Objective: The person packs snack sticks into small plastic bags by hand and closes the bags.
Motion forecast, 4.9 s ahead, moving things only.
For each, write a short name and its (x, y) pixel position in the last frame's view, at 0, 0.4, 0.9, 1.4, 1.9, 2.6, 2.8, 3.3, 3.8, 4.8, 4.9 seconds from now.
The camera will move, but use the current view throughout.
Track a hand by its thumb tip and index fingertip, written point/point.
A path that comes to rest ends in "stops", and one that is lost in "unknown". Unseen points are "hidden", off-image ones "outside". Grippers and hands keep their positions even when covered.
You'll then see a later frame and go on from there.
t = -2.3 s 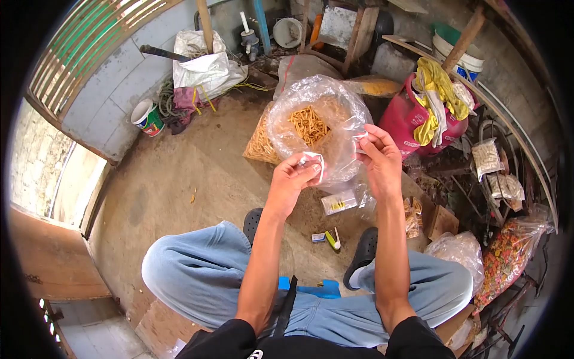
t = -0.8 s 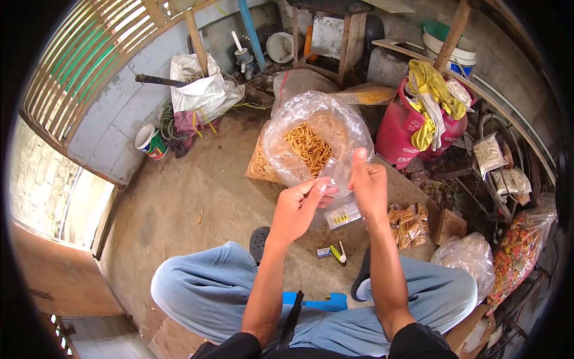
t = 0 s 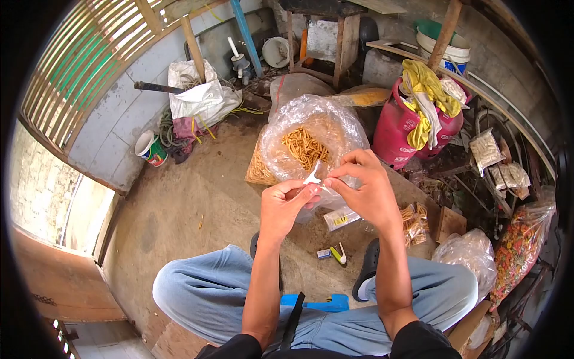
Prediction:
small clear plastic bag: (316, 182) (321, 200) (325, 201) (326, 189) (321, 212) (303, 210) (297, 211) (293, 211) (297, 208) (314, 187) (306, 186)
curved snack stick: hidden hidden hidden hidden hidden hidden hidden (314, 152) (299, 193) (308, 205) (303, 204)
left hand: (312, 188)/(314, 183) (314, 190)/(319, 195) (311, 199)/(314, 200) (305, 187)/(312, 198) (332, 226)/(324, 198) (316, 206)/(314, 206) (311, 207)/(308, 207) (307, 202)/(305, 202) (313, 207)/(311, 199) (310, 210)/(312, 204) (307, 207)/(308, 201)
right hand: (335, 182)/(336, 172) (327, 197)/(323, 196) (336, 184)/(324, 186) (349, 172)/(335, 177) (322, 211)/(315, 217) (324, 165)/(321, 162) (322, 165)/(317, 158) (314, 153)/(314, 149) (305, 186)/(304, 182) (327, 160)/(320, 163) (335, 146)/(328, 150)

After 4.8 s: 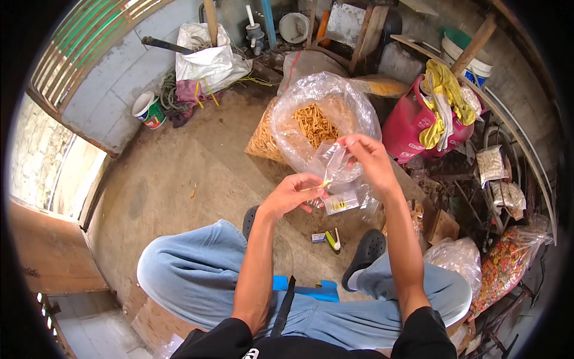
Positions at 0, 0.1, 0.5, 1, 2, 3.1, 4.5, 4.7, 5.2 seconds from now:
small clear plastic bag: (330, 168) (320, 165) (296, 152) (304, 156) (310, 166) (330, 186) (331, 174) (329, 178) (323, 173)
curved snack stick: (319, 186) (314, 184) (298, 172) (306, 171) (307, 185) (320, 198) hidden hidden hidden
few snack sticks: hidden hidden hidden hidden (341, 135) (333, 163) (339, 157) (324, 173) hidden
left hand: (322, 191)/(323, 186) (319, 187)/(319, 181) (303, 177)/(303, 166) (305, 176)/(305, 168) (312, 190)/(311, 178) (325, 207)/(329, 195) (328, 200)/(332, 187) (329, 201)/(333, 188) (322, 189)/(322, 181)
right hand: (349, 141)/(340, 143) (357, 129)/(348, 131) (331, 156)/(327, 149) (326, 161)/(324, 159) (348, 132)/(349, 134) (339, 168)/(345, 161) (350, 149)/(352, 144) (339, 160)/(340, 150) (340, 145)/(335, 140)

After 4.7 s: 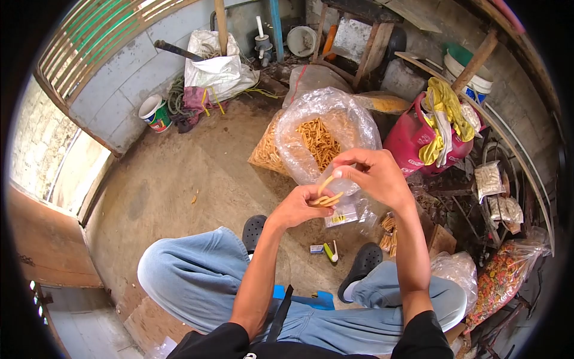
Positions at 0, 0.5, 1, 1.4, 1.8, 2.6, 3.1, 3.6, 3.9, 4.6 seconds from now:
small clear plastic bag: (330, 190) (325, 185) (294, 177) (294, 177) (298, 177) (306, 176) (317, 181) (326, 197) (327, 203) (326, 197)
few snack sticks: hidden hidden hidden hidden hidden (336, 169) (345, 144) (341, 178) (329, 195) (327, 192)
left hand: (330, 213)/(334, 200) (323, 200)/(323, 193) (306, 189)/(304, 180) (306, 190)/(305, 179) (311, 191)/(310, 180) (315, 197)/(315, 183) (321, 202)/(322, 192) (327, 217)/(330, 206) (331, 223)/(335, 212) (331, 213)/(330, 201)
right hand: (341, 173)/(342, 164) (342, 159)/(337, 155) (334, 168)/(332, 167) (333, 171)/(332, 169) (332, 165)/(333, 163) (336, 171)/(336, 169) (362, 148)/(358, 143) (361, 174)/(355, 169) (344, 189)/(339, 183) (343, 188)/(337, 181)

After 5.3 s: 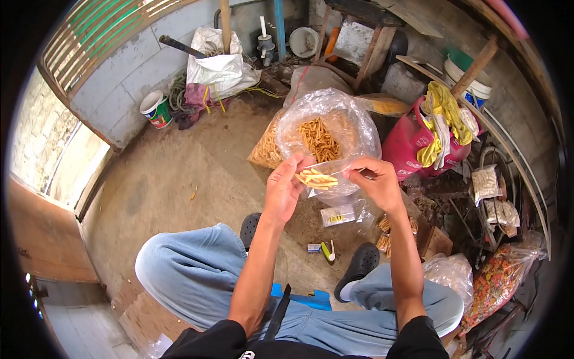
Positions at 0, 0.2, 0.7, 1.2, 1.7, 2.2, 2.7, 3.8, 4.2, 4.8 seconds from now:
small clear plastic bag: (321, 177) (316, 163) (288, 176) (286, 180) (283, 184) (294, 181) (301, 170) (309, 165) (316, 168) (314, 170)
long snack stick: hidden hidden hidden hidden hidden hidden (327, 156) (350, 170) (326, 164) (308, 163)
left hand: (292, 161)/(301, 155) (288, 159)/(299, 153) (263, 162)/(276, 157) (270, 162)/(283, 162) (264, 176)/(276, 167) (277, 174)/(290, 167) (285, 163)/(297, 161) (287, 162)/(296, 157) (299, 166)/(310, 162) (299, 166)/(309, 162)
right hand: (348, 174)/(348, 169) (345, 171)/(346, 166) (307, 196)/(310, 190) (303, 205)/(302, 198) (349, 163)/(349, 158) (319, 160)/(322, 158) (324, 155)/(325, 155) (368, 178)/(366, 172) (343, 174)/(344, 170) (336, 181)/(329, 168)

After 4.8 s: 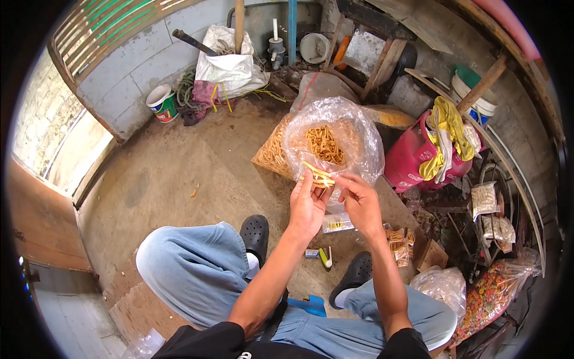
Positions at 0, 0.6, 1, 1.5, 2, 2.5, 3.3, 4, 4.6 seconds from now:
small clear plastic bag: (321, 177) (289, 178) (290, 184) (302, 184) (301, 182) (301, 175) (318, 177) (317, 178) (325, 180)
snack stick: hidden hidden hidden hidden (333, 163) (341, 160) (343, 174) (330, 176) hidden
left hand: (307, 171)/(317, 168) (285, 169)/(286, 168) (283, 174)/(285, 171) (298, 175)/(300, 171) (294, 171)/(296, 167) (293, 166)/(297, 162) (301, 167)/(309, 163) (302, 172)/(310, 167) (308, 172)/(324, 163)
right hand: (342, 189)/(336, 176) (363, 166)/(359, 161) (334, 177)/(334, 174) (329, 168)/(326, 164) (331, 163)/(331, 162) (351, 155)/(348, 155) (356, 172)/(355, 167) (347, 185)/(350, 178) (347, 188)/(343, 177)

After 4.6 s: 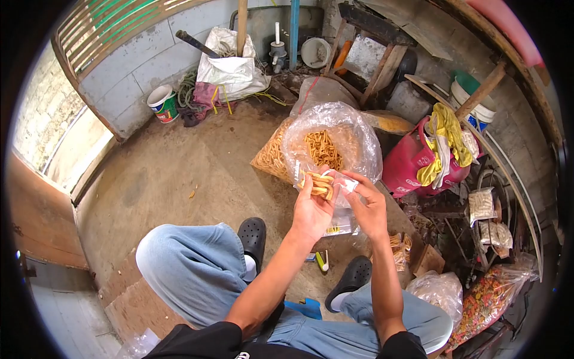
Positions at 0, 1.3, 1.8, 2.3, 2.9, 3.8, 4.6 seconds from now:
small clear plastic bag: (323, 184) (328, 182) (327, 179) (325, 179) (320, 177) (288, 180) (298, 177)
left hand: (306, 175)/(323, 167) (324, 180)/(332, 173) (323, 179)/(332, 175) (320, 178)/(328, 173) (318, 174)/(328, 170) (275, 174)/(284, 170) (289, 172)/(297, 168)
right hand: (345, 192)/(341, 182) (346, 186)/(345, 182) (347, 185)/(342, 177) (341, 190)/(338, 175) (339, 199)/(334, 178) (340, 179)/(337, 176) (339, 170)/(338, 166)

